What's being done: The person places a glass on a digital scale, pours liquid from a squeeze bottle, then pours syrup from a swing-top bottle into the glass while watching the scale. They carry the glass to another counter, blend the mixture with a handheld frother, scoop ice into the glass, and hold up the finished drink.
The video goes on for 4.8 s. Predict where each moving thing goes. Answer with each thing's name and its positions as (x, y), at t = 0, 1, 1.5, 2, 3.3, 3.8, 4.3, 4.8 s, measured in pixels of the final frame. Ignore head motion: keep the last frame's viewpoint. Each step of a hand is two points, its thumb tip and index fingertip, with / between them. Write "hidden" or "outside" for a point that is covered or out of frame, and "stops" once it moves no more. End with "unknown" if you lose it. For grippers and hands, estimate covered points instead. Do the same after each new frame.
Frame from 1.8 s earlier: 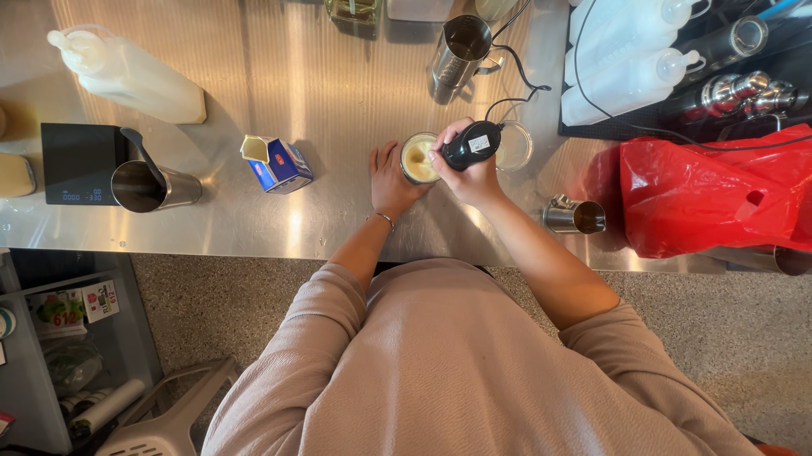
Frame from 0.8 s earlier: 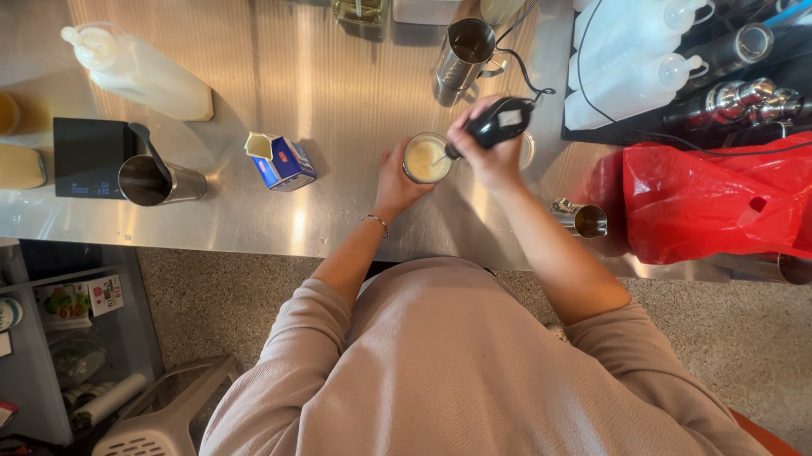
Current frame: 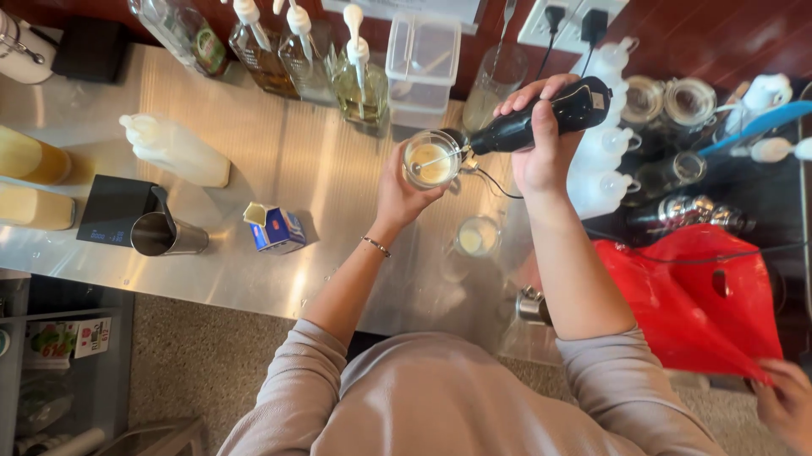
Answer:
clear drinking glass with creamy mixture: (430, 161) (464, 98) (454, 107) (402, 189) (79, 289) (65, 217) (66, 207) (75, 208)
black handheld frother: (535, 119) (655, 53) (570, 26) (510, 64) hidden hidden hidden hidden
steel cup with dark topping: (167, 236) (167, 236) (167, 236) (167, 236) (167, 236) (148, 247) (142, 228) (98, 229)
long black spoon: (165, 210) (165, 210) (165, 210) (165, 210) (165, 210) (165, 210) (165, 210) (132, 227)
left hand: (445, 185)/(413, 140) (488, 118)/(453, 81) (478, 131)/(446, 83) (427, 214)/(387, 165) (100, 304)/(56, 276) (81, 224)/(27, 208) (85, 236)/(15, 204) (121, 282)/(99, 241)
right hand: (537, 109)/(546, 96) (709, 20)/(693, 16) (559, 3)/(559, 6) (492, 56)/(520, 33) (194, 283)/(206, 239) (131, 267)/(137, 220) (124, 250)/(152, 203) (109, 221)/(119, 221)

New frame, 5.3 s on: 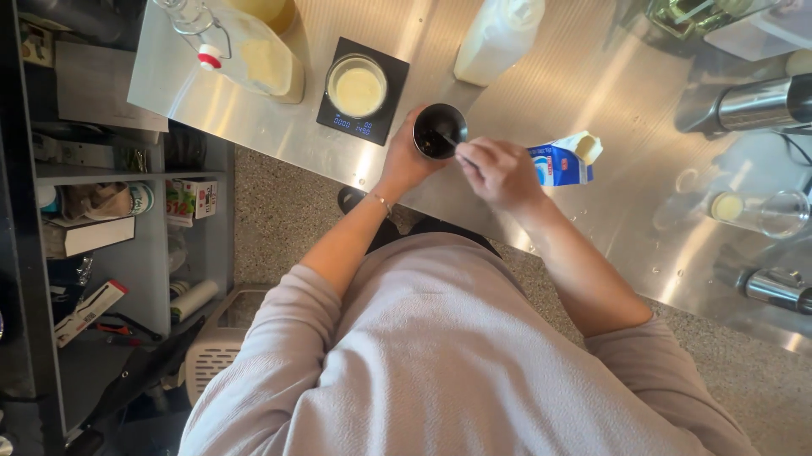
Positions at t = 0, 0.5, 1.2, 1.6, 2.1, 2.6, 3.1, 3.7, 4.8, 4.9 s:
steel cup with dark topping: (439, 132) (436, 138) (429, 138) (431, 151) (433, 154) (443, 145) (440, 156) (438, 157) (431, 165) (428, 164)
long black spoon: (458, 148) (463, 158) (448, 159) (463, 150) (464, 158) (447, 161) (462, 167) (476, 157) (470, 158) (464, 163)
left hand: (451, 157)/(424, 100) (451, 154)/(424, 116) (441, 154)/(408, 126) (442, 163)/(412, 129) (442, 164)/(415, 129) (448, 165)/(427, 123) (442, 173)/(427, 125) (440, 176)/(439, 122) (432, 180)/(413, 133) (433, 175)/(405, 135)
right hand: (456, 157)/(461, 153) (469, 164)/(469, 161) (436, 159)/(433, 155) (458, 153)/(456, 149) (457, 167)/(450, 161) (449, 169)/(442, 167) (469, 175)/(463, 174) (471, 165)/(462, 162) (460, 150)/(450, 158) (461, 152)/(451, 159)

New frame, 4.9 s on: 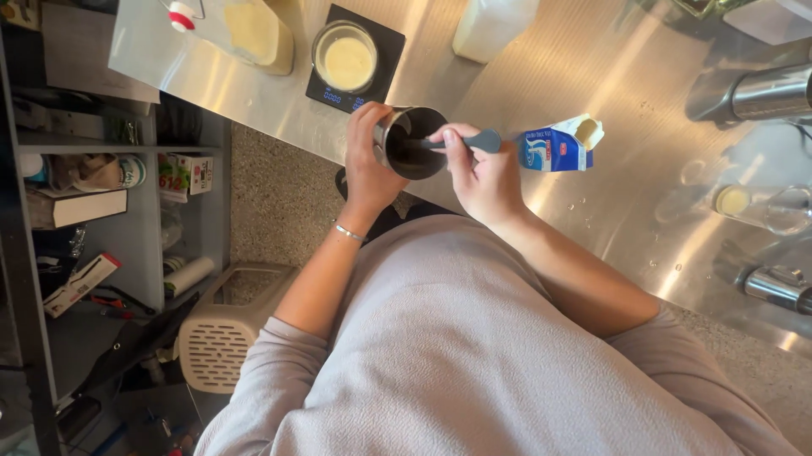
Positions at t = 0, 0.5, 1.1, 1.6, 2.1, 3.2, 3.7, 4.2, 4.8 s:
steel cup with dark topping: (412, 142) (396, 140) (350, 138) (333, 129) (322, 118) (292, 129) (291, 125) (327, 139) (435, 142)
long black spoon: (452, 142) (460, 125) (421, 113) (416, 102) (423, 76) (395, 64) (409, 52) (444, 46) (484, 148)
left hand: (421, 155)/(390, 109) (395, 173)/(370, 117) (354, 171)/(318, 111) (337, 165)/(307, 99) (334, 155)/(298, 92) (310, 156)/(273, 109) (311, 157)/(274, 109) (342, 170)/(312, 125) (439, 166)/(433, 113)
right hand: (448, 129)/(438, 137) (472, 112)/(455, 124) (450, 92)/(436, 106) (450, 78)/(436, 93) (469, 50)/(451, 64) (403, 58)/(398, 60) (427, 53)/(419, 55) (495, 37)/(475, 42) (494, 149)/(488, 146)

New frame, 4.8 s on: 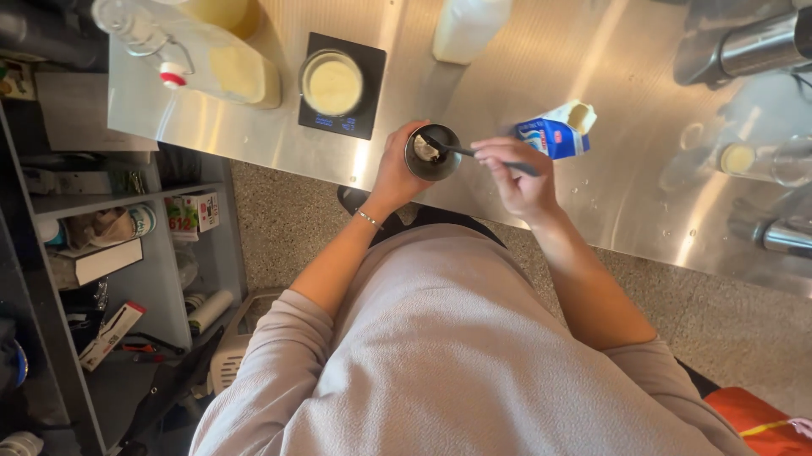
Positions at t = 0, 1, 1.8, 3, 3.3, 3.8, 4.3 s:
clear drinking glass with creamy mixture: (331, 84) (330, 79) (547, 301) outside outside outside outside
long black spoon: (480, 155) (462, 169) (517, 215) hidden hidden hidden hidden
left hand: (439, 174)/(425, 125) (361, 105)/(302, 61) (540, 327)/(552, 264) outside outside outside outside
right hand: (490, 154)/(483, 152) (461, 211)/(479, 174) (586, 312)/(576, 299) outside outside outside outside

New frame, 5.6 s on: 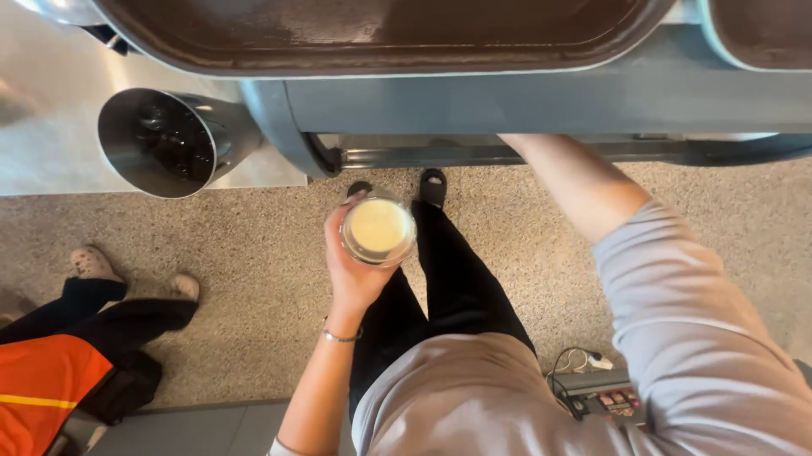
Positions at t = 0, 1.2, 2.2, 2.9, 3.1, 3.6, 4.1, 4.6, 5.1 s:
clear drinking glass with creamy mixture: (377, 229) (375, 214) (500, 197) (524, 203) (529, 207) (538, 219) (534, 230) (526, 235) (530, 228)
metal ice scoop: hidden (480, 147) (558, 227) (599, 250) (610, 263) (616, 278) (622, 294) (615, 295) (633, 264)
left hand: (409, 244)/(353, 202) (395, 235)/(344, 189) (508, 227)/(499, 167) (533, 231)/(522, 171) (537, 235)/(527, 174) (541, 248)/(537, 186) (534, 258)/(531, 196) (530, 264)/(527, 203) (533, 257)/(528, 194)
right hand: (453, 115)/(456, 118) (514, 155)/(511, 146) (587, 253)/(575, 241) (633, 277)/(619, 264) (643, 292)/(629, 274) (647, 307)/(632, 288) (658, 326)/(647, 298) (648, 326)/(638, 299) (649, 300)/(636, 283)

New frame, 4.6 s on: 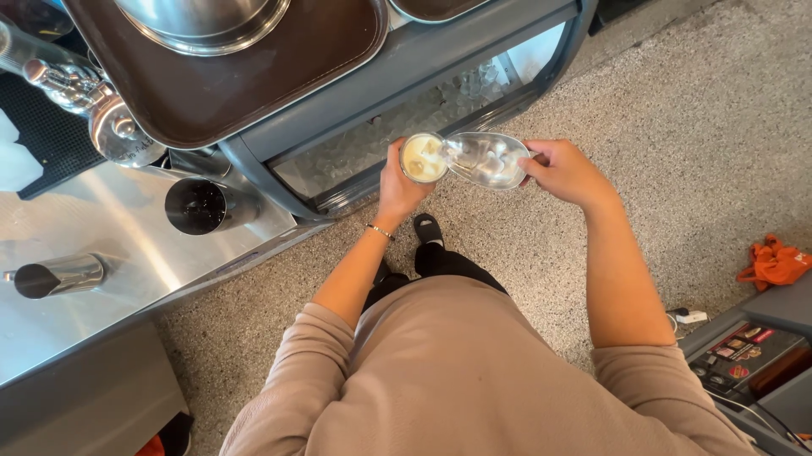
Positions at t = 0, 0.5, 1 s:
clear drinking glass with creamy mixture: (422, 158) (422, 153) (386, 172)
metal ice scoop: (491, 160) (506, 144) (400, 127)
left hand: (438, 176)/(410, 139) (437, 171)/(406, 133) (408, 189)/(365, 155)
right hand: (520, 164)/(508, 155) (530, 159)/(519, 156) (425, 132)/(412, 104)

